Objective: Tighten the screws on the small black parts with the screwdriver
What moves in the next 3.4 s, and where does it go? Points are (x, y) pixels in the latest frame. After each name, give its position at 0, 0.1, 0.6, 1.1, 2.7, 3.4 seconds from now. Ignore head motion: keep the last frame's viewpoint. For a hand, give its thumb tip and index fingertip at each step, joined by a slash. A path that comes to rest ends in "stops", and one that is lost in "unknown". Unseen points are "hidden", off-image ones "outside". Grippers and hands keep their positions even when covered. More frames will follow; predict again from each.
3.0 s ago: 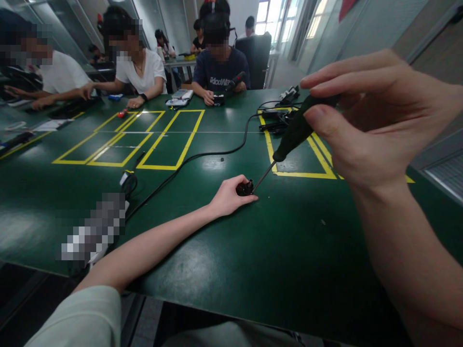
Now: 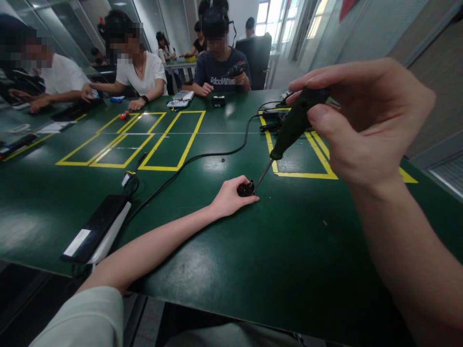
green-handled screwdriver: (286, 137) (287, 137) (284, 137) (293, 161) (272, 203) (271, 204)
small black plastic part: (246, 189) (246, 189) (245, 189) (245, 189) (226, 188) (229, 182)
small round metal fitting with black stem: hidden hidden hidden hidden (247, 187) (237, 181)
left hand: (260, 200)/(247, 193) (260, 200)/(248, 193) (259, 197)/(250, 193) (259, 198)/(252, 192) (234, 198)/(235, 187) (245, 194)/(230, 189)
right hand: (305, 115)/(313, 80) (307, 114)/(315, 77) (303, 117)/(297, 92) (286, 120)/(274, 114) (256, 173)/(256, 168) (254, 173)/(255, 168)

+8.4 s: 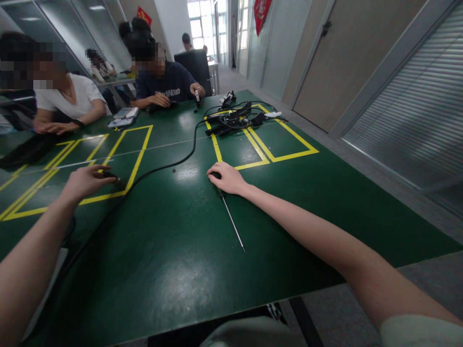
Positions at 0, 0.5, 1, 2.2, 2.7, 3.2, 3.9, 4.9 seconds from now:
green-handled screwdriver: (226, 206) (226, 207) (226, 206) (227, 207) (228, 206) (230, 205) (233, 144) (210, 149)
small black plastic part: (107, 176) (107, 177) (108, 177) (111, 181) (115, 176) (189, 189) (201, 195) (202, 195)
right hand: (205, 179)/(207, 174) (205, 179)/(207, 173) (205, 179)/(207, 174) (205, 179)/(207, 174) (207, 177)/(209, 170) (209, 177)/(212, 174) (243, 117)/(240, 104) (213, 141)/(217, 99)

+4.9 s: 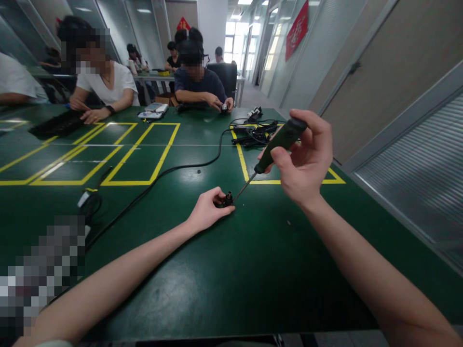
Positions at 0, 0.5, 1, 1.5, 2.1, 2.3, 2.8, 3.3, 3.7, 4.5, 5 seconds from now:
green-handled screwdriver: (266, 159) (258, 155) (260, 154) (259, 151) (257, 150) (257, 145) (259, 151) stops
right hand: (272, 152)/(292, 116) (263, 137)/(266, 112) (260, 138)/(272, 103) (265, 131)/(270, 105) (263, 138)/(276, 97) (267, 138)/(275, 107) (264, 139)/(272, 112) (264, 140)/(271, 113) (267, 138)/(271, 110) (272, 137)/(274, 108) (268, 138)/(276, 112)

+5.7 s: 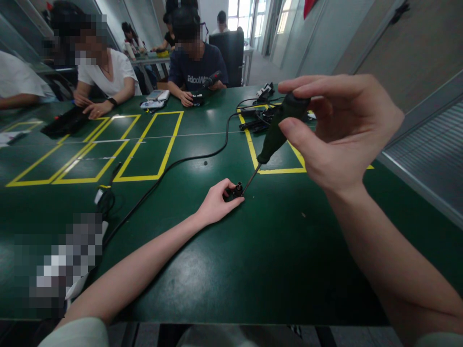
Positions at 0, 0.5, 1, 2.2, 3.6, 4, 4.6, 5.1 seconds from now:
green-handled screwdriver: (271, 145) (276, 147) (279, 145) (273, 142) (274, 140) (299, 130) (293, 139) (277, 147)
left hand: (243, 199)/(236, 195) (242, 199)/(235, 194) (242, 199)/(235, 194) (243, 198)/(234, 193) (244, 195)/(235, 193) (243, 195)/(232, 193) (238, 205)/(241, 177) (242, 202)/(241, 187)
right hand: (278, 130)/(295, 97) (274, 141)/(311, 102) (292, 123)/(307, 98) (293, 115)/(293, 86) (264, 138)/(281, 80) (289, 116)/(312, 66) (295, 116)/(304, 88) (270, 140)/(279, 103)

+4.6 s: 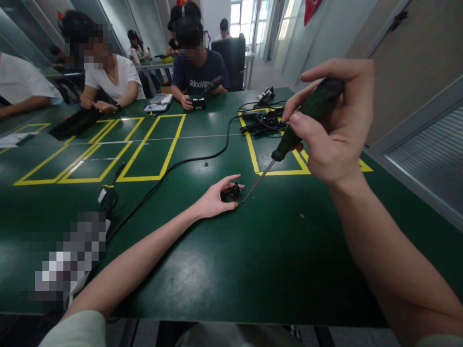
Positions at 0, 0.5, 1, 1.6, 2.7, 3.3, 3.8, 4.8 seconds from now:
green-handled screwdriver: (289, 140) (274, 147) (273, 147) (272, 149) (270, 148) stops
left hand: (238, 205)/(241, 178) (243, 203)/(241, 187) (244, 203)/(239, 193) stops
right hand: (290, 118)/(299, 92) (267, 141)/(276, 106) (268, 141)/(274, 104) (275, 138)/(274, 110) (276, 133)/(279, 101) (273, 136)/(279, 101) (279, 130)/(276, 100) (284, 133)/(283, 100)

